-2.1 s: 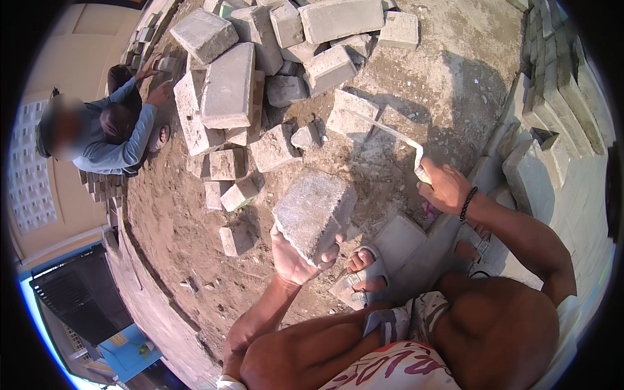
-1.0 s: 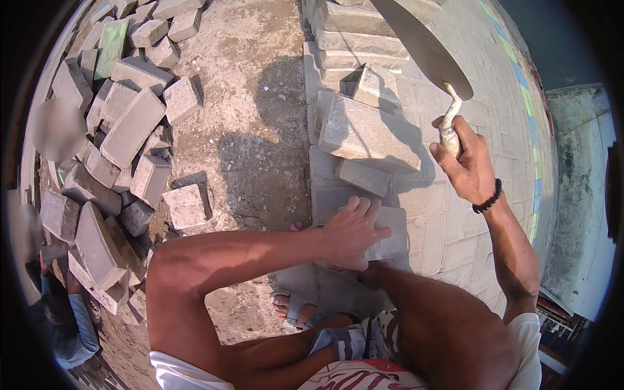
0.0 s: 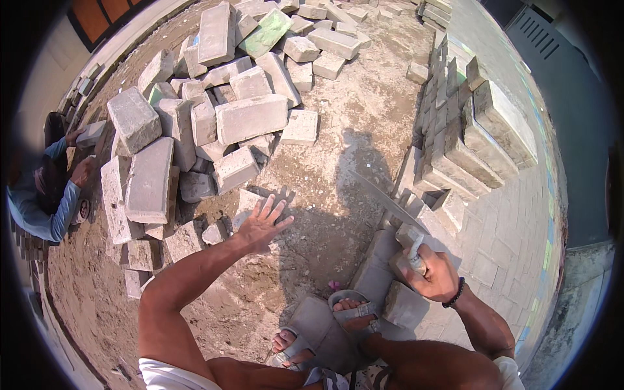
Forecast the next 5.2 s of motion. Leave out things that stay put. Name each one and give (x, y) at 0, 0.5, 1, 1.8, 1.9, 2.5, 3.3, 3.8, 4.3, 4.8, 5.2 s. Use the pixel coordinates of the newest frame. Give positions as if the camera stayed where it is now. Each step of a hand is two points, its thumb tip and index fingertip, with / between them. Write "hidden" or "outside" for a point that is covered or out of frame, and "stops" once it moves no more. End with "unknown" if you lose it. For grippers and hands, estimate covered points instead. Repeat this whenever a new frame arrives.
steel trowel: (395, 210) (366, 227) (314, 251) (262, 247) (261, 255) (274, 239) (275, 211) (267, 233) (276, 218) (279, 245) (277, 246)
chipped gray half paving block: (249, 207) (260, 211) (253, 250) stops
left hand: (270, 242)/(289, 215) (265, 225)/(269, 190) (253, 276)/(236, 232) (258, 275)/(233, 234) (258, 276)/(230, 235) (257, 275)/(227, 236) (257, 277)/(226, 238) (258, 277)/(228, 238) (256, 279)/(225, 239) (255, 279)/(223, 242) (256, 278)/(220, 244)
right hand: (407, 272)/(411, 255) (384, 281)/(392, 267) (334, 295)/(335, 282) (276, 292)/(281, 281) (275, 299)/(278, 286) (277, 272)/(281, 266) (275, 268)/(278, 265) (273, 272)/(277, 271) (278, 268)/(285, 267) (280, 286)/(285, 282) (284, 281)/(288, 276)

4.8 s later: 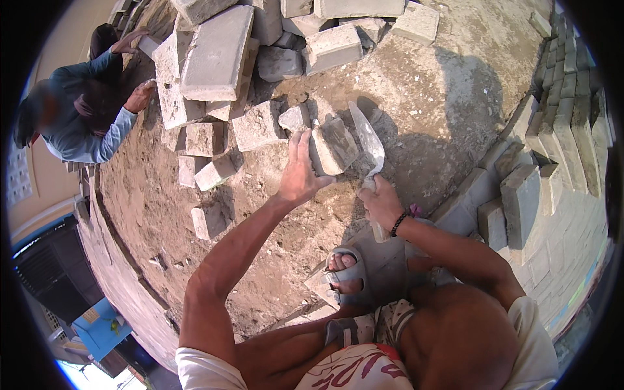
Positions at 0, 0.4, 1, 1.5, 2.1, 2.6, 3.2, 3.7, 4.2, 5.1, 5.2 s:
steel trowel: (371, 146) (366, 147) (351, 143) (371, 143) (340, 176) (351, 171) (335, 166) (361, 152) (378, 145) (389, 125) (385, 127)
chipped gray half paving block: (333, 146) (335, 146) (322, 155) (316, 190) (308, 192) (306, 193) (313, 174) (325, 162) (324, 167) (337, 158) (336, 152)
left hand: (332, 180)/(304, 129) (334, 178)/(301, 131) (316, 159)/(296, 135) (308, 213)/(300, 167) (301, 220)/(283, 186) (306, 219)/(284, 195) (325, 189)/(295, 168) (332, 181)/(304, 159) (329, 201)/(292, 173) (345, 182)/(329, 136) (342, 175)/(324, 132)
right hand: (358, 195)/(364, 191) (363, 190)/(369, 185) (369, 203)/(374, 187) (384, 198)/(391, 187) (354, 219)/(361, 212) (366, 217)/(371, 209) (367, 215)/(371, 200) (380, 202)/(384, 188) (395, 209)/(398, 190) (400, 184)/(404, 166) (397, 186)/(401, 164)

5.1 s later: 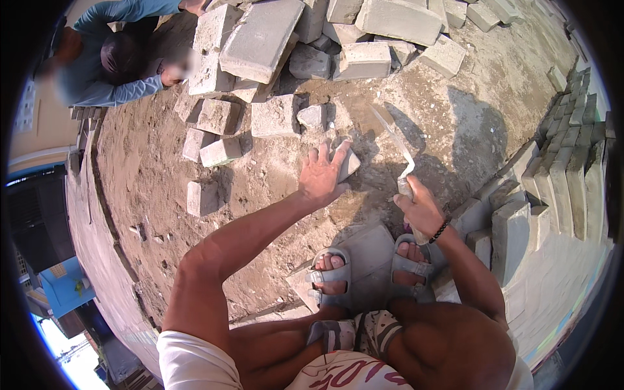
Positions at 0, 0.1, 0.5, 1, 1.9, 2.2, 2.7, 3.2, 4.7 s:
steel trowel: (398, 141) (394, 142) (420, 144) (431, 127) (380, 125) (411, 164) (420, 144) (518, 153) (497, 339)
chipped gray half paving block: (343, 163) (343, 157) (318, 150) (334, 166) (352, 173) (330, 153) (329, 170) (368, 162) (462, 291)
left hand: (346, 187)/(341, 140) (345, 179)/(336, 136) (289, 140)/(316, 145) (304, 153)/(333, 162) (335, 149)/(359, 152) (297, 119)/(344, 133) (323, 149)/(338, 149) (356, 189)/(381, 141) (409, 149)/(430, 107)
right hand: (398, 197)/(404, 182) (396, 198)/(402, 180) (394, 214)/(397, 195) (397, 188)/(394, 174) (383, 194)/(387, 164) (401, 221)/(405, 203) (407, 190)/(411, 180) (487, 211)/(494, 201) (460, 363)/(471, 357)

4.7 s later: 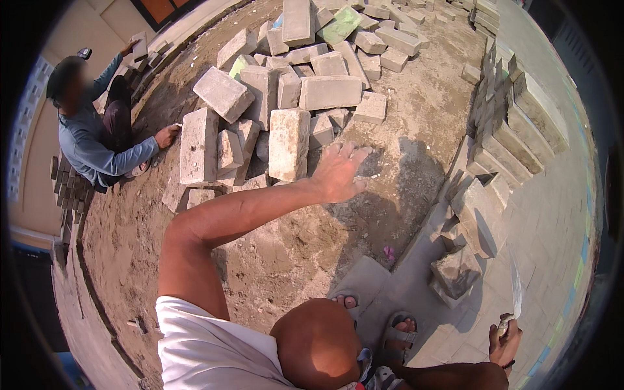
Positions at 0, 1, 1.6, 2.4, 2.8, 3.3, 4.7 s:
steel trowel: (516, 291) (478, 261) (386, 245) (325, 238) (320, 254) (320, 242) (324, 248)
long gray paving brick: (289, 144) (293, 157) (284, 222) (286, 268) (285, 274) (283, 271) (287, 268)
left hand: (362, 184)/(366, 147) (298, 160)/(302, 124) (285, 235)/(258, 209) (288, 293)/(258, 278) (287, 296)/(256, 282) (286, 296)/(255, 283) (285, 289)/(256, 276)
right hand: (495, 330)/(503, 320) (486, 300)/(492, 291) (394, 300)/(395, 287) (340, 271)/(345, 262) (335, 284)/(341, 278) (333, 273)/(339, 267) (335, 284)/(342, 278)

